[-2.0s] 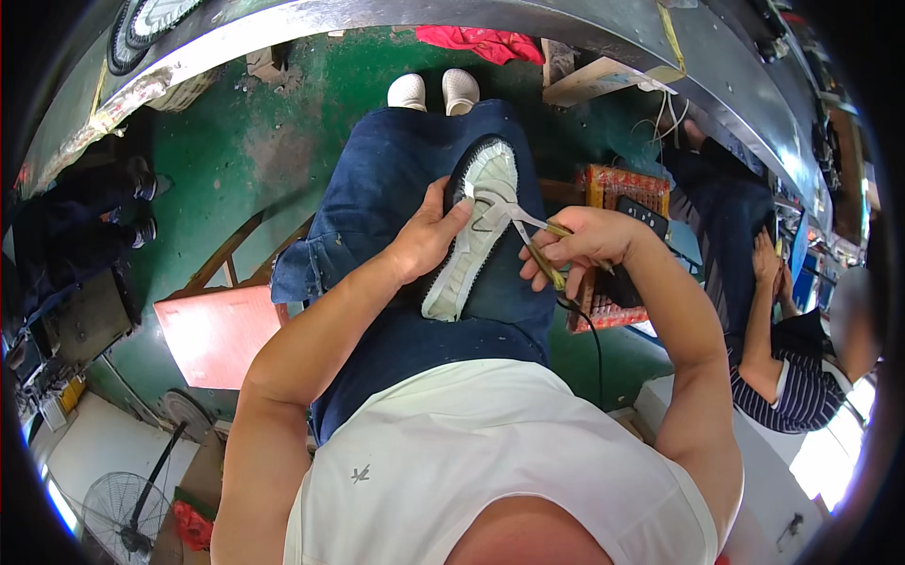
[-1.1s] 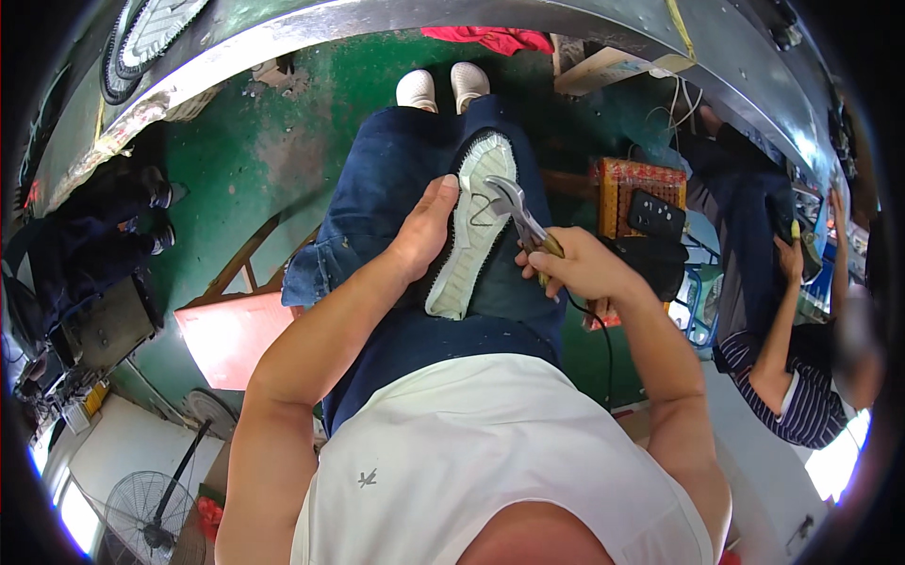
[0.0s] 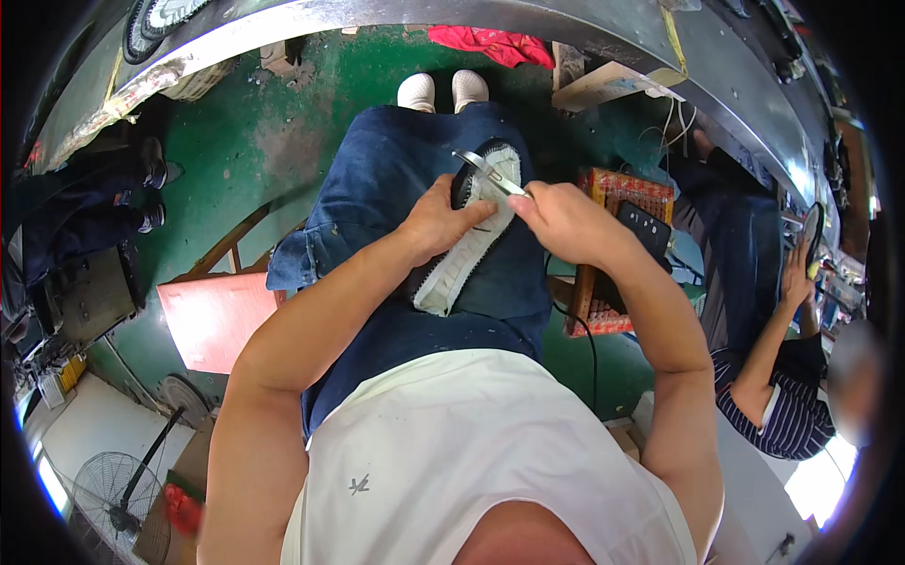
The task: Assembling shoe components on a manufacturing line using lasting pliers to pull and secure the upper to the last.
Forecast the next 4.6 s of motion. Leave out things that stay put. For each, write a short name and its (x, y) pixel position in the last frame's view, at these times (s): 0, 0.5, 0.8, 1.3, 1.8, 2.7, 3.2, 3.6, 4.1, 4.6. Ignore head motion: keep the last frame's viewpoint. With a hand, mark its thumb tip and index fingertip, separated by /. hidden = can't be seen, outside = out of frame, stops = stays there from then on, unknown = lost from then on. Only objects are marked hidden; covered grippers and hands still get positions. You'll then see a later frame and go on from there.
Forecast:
metal lasting pliers: (501, 181) (503, 184) (547, 210) (504, 224) (520, 212) (542, 175) (536, 178) (545, 204) (472, 241) (466, 200)
black shoe on last: (467, 233) (463, 228) (434, 226) (431, 229) (417, 213) hidden hidden hidden hidden hidden
black shoe on last: (172, 13) (172, 13) (172, 13) (172, 13) (172, 13) (172, 13) hidden hidden (408, 264) (410, 234)
left hand: (491, 208)/(459, 190) (481, 212)/(449, 185) (463, 228)/(461, 171) (448, 235)/(456, 196) (443, 222)/(444, 184) outside outside unknown
right hand: (516, 197)/(535, 204) (514, 215)/(529, 219) (551, 236)/(540, 237) (506, 249)/(506, 238) (522, 235)/(503, 243) (556, 188)/(524, 208) (550, 186)/(521, 207) (540, 225)/(527, 231) (476, 299)/(465, 279) (467, 233)/(470, 222)

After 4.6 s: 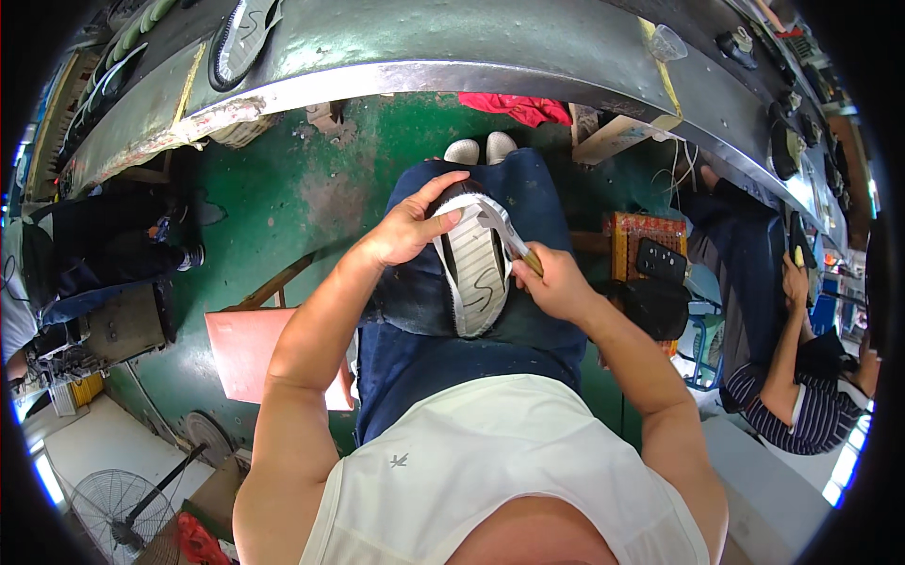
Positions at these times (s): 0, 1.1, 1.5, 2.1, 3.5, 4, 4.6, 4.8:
metal lasting pliers: (512, 237) (549, 240) (569, 263) (520, 298) (531, 276) (590, 276) (548, 283) (535, 279)
black shoe on last: (472, 261) (502, 264) (509, 269) (509, 264) (515, 264) (511, 238) (499, 262) (508, 263)
left hand: (459, 212)/(466, 176) (487, 272)/(499, 230) (490, 305)/(496, 243) (474, 254)/(477, 241) (495, 296)/(478, 248) (478, 278)/(470, 188) (480, 274)/(477, 262) (486, 271)/(483, 269)
right hand: (515, 265)/(516, 257) (518, 282)/(530, 269) (560, 300)/(565, 293) (552, 332)/(552, 315) (546, 291)/(556, 291) (592, 293)/(575, 297) (565, 328)/(559, 306) (560, 311)/(556, 281)

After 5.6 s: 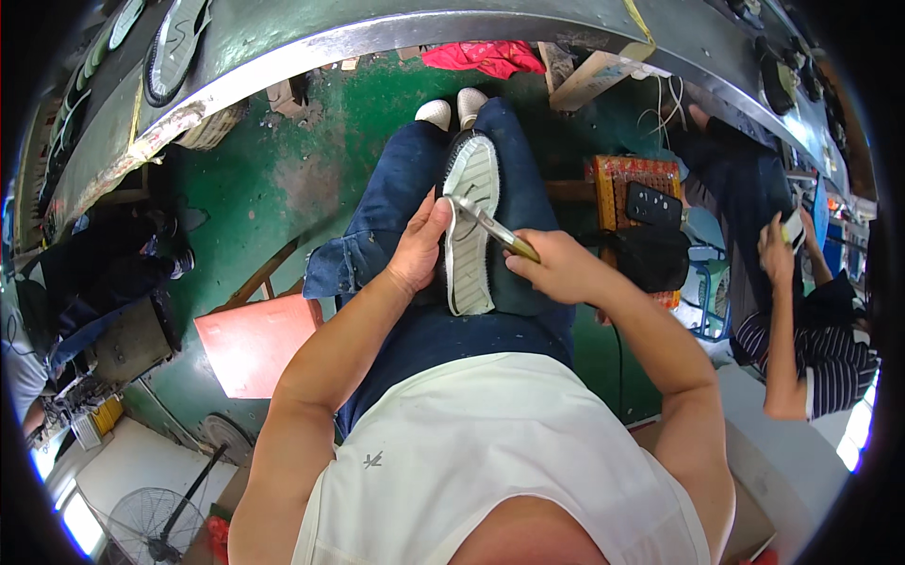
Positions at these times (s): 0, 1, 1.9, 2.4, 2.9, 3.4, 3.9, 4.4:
metal lasting pliers: (492, 226) (498, 191) (483, 275) (499, 294) (521, 298) (497, 259) (545, 227) (537, 10)
black shoe on last: (470, 222) (480, 229) (472, 232) (480, 233) (487, 232) (472, 230) (452, 220) outside
left hand: (443, 199)/(454, 182) (485, 203)/(480, 196) (480, 212)/(478, 203) (483, 246)/(469, 197) (478, 259)/(448, 203) (479, 304)/(428, 209) (446, 180)/(453, 183) outside
right hand: (507, 262)/(515, 260) (518, 217)/(533, 229) (519, 301)/(527, 285) (521, 323)/(528, 310) (545, 322)/(552, 323) (512, 285)/(524, 283) (552, 252)/(544, 262) (557, 41)/(574, 9)

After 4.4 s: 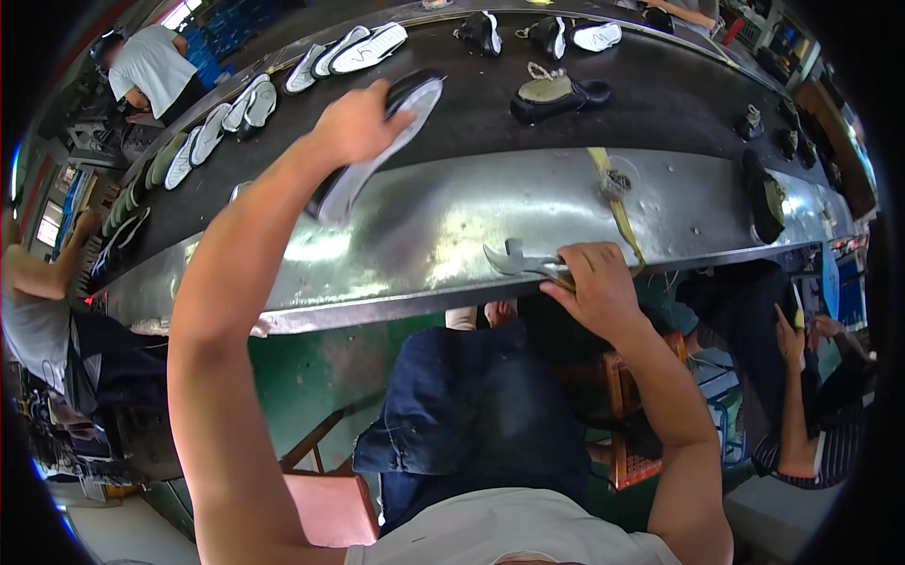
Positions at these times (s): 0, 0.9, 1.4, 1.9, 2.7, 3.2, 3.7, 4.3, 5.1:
metal lasting pliers: (532, 264) (542, 265) (533, 262) (512, 238) (507, 219) (550, 323) (530, 437) (499, 429) (496, 410)
black shoe on last: (376, 145) (471, 98) (471, 98) (471, 98) (471, 98) (471, 98) hidden hidden hidden
black shoe on last: (231, 251) (231, 251) (231, 251) (228, 247) (186, 306) (476, 452) (478, 445) (470, 448) (473, 441)
black shoe on last: (369, 48) (372, 49) (382, 62) (290, 239) stops
left hand: (411, 117)/(382, 99) (352, 66)/(322, 60) (374, 71)/(363, 84) (267, 280)/(244, 268) (199, 374)/(200, 340) (485, 474)/(477, 414) (472, 414)/(464, 368) (456, 414)/(456, 384) (464, 418)/(458, 380)
right hand: (549, 293)/(562, 257) (552, 283)/(566, 243) (545, 280)/(556, 238) (532, 257)/(546, 227) (523, 239)/(540, 222) (556, 355)/(565, 332) (533, 470)/(535, 458) (504, 456)/(507, 454) (496, 440)/(510, 431)

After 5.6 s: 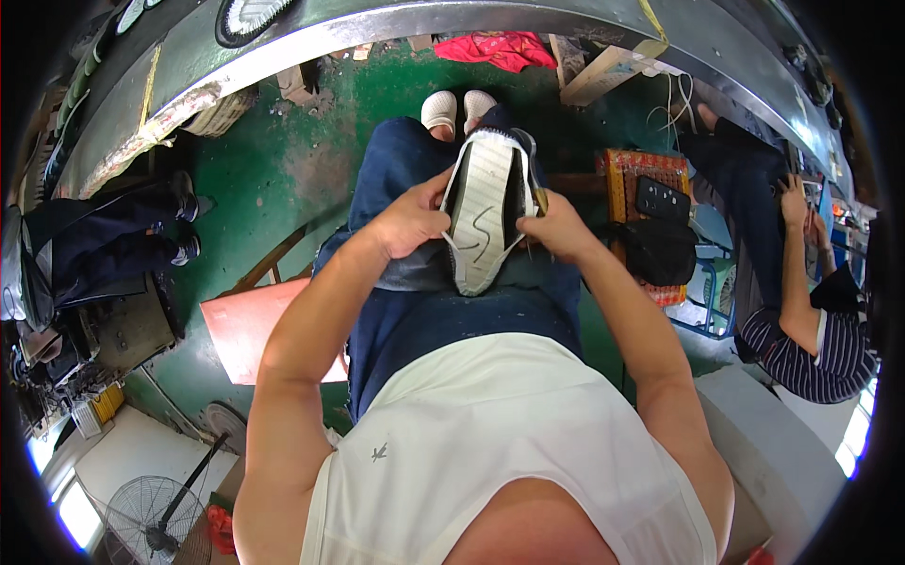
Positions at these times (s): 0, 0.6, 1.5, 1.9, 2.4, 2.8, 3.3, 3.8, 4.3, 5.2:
metal lasting pliers: (534, 184) (517, 214) (522, 171) (505, 175) (566, 205) (539, 210) (525, 220) (533, 211) (510, 208) (524, 210)
black shoe on last: (485, 212) (502, 208) (479, 203) (479, 204) (463, 170) (475, 213) (487, 210) (503, 214) (485, 205) (481, 204)
left hand: (454, 230)/(476, 171) (486, 240)/(469, 190) (471, 200)/(470, 160) (458, 225)/(433, 195) (444, 190)/(418, 108) (476, 203)/(460, 162) (464, 206)/(460, 175) (490, 204)/(474, 216) (467, 178)/(463, 170) (480, 171)/(480, 169)
right hand: (515, 221)/(514, 211) (551, 232)/(553, 217) (534, 216)/(543, 215) (521, 202)/(523, 201) (567, 222)/(553, 229) (550, 245)/(550, 242) (542, 257)/(545, 256) (548, 235)/(555, 253) (515, 232)/(527, 232) (529, 231)/(512, 242)

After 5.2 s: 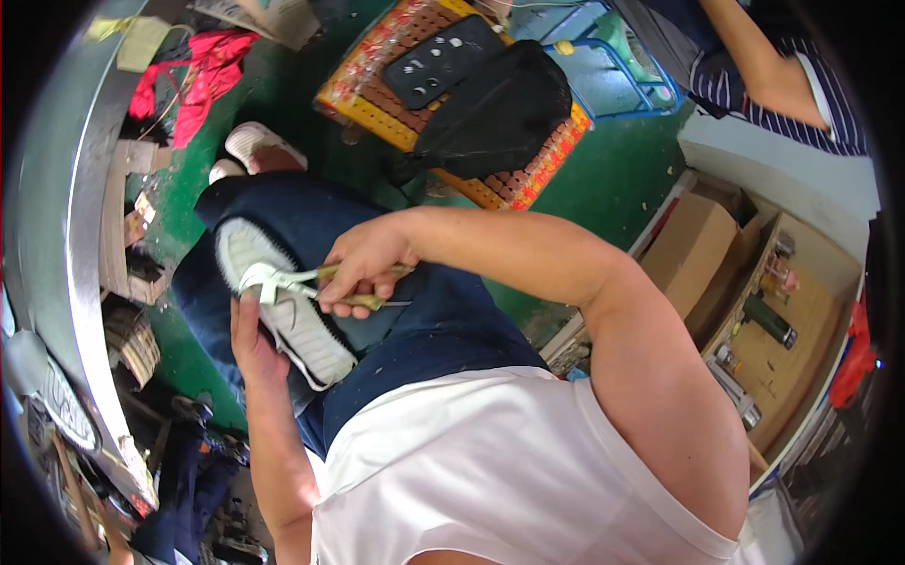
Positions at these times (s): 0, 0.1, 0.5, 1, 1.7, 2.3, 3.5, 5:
metal lasting pliers: (304, 282) (318, 277) (255, 268) (351, 263) (364, 291) (387, 299) (331, 277) (261, 551)
black shoe on last: (283, 302) (291, 295) (301, 283) (300, 291) (305, 288) (312, 288) (98, 365) (93, 464)
left hand: (248, 293)/(254, 272) (264, 284)/(267, 267) (278, 264)/(275, 253) (286, 274)/(285, 258) (295, 283)/(279, 259) (335, 322)/(264, 303) (91, 398)/(74, 344) (119, 495)/(87, 421)
right hand: (323, 304)/(330, 312) (352, 303)/(353, 304) (280, 264)/(304, 247) (393, 285)/(392, 266) (392, 296)/(392, 281) (416, 303)/(431, 293) (359, 293)/(379, 267) (115, 526)/(88, 462)

